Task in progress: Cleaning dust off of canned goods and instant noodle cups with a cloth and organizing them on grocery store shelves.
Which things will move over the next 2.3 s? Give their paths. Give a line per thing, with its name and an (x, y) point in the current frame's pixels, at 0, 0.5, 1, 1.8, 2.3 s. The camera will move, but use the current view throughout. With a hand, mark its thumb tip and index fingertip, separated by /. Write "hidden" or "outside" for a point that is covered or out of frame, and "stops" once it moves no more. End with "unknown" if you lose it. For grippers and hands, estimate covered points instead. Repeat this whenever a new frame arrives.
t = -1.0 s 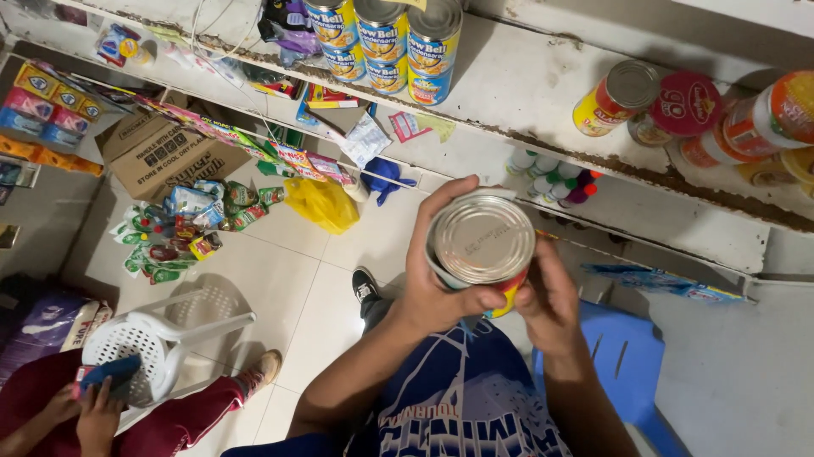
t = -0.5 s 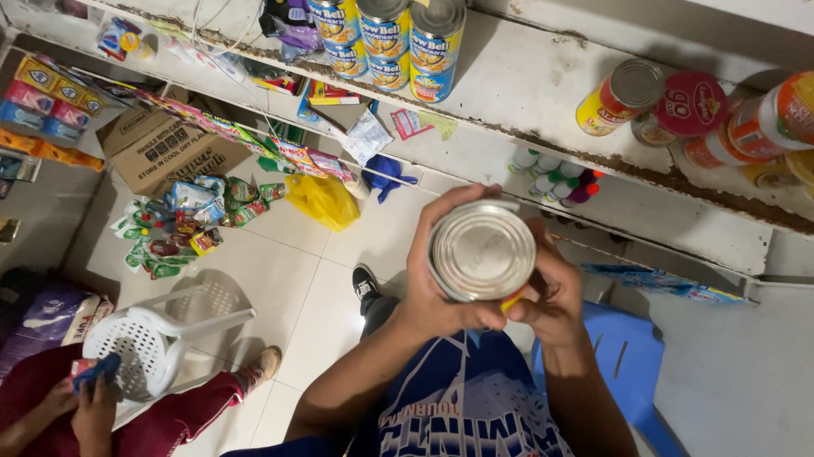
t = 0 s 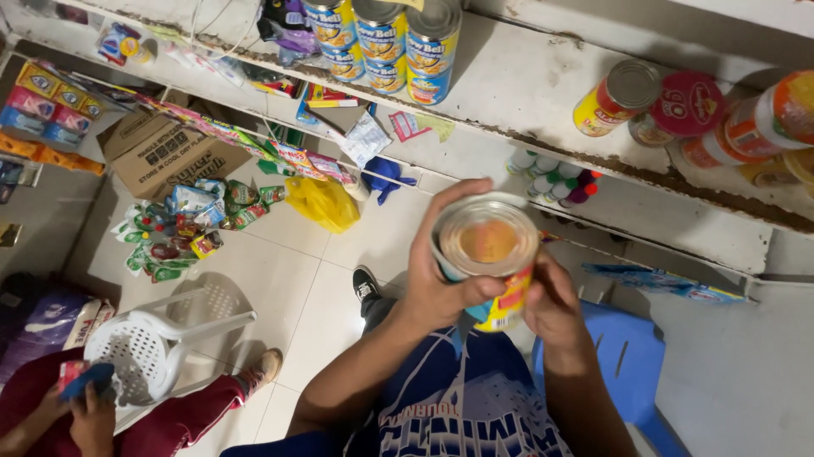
tin can with yellow and red label: (487, 258) (488, 255) (489, 257) (494, 279) (449, 273)
left hand: (503, 294)/(484, 179) (520, 334)/(483, 187) (530, 312)/(482, 200) (523, 338)/(494, 221) (491, 329)/(430, 216)
right hand: (540, 286)/(508, 252) (521, 285)/(518, 234) (547, 270)/(516, 222) (541, 253)/(501, 230) (457, 329)/(477, 246)

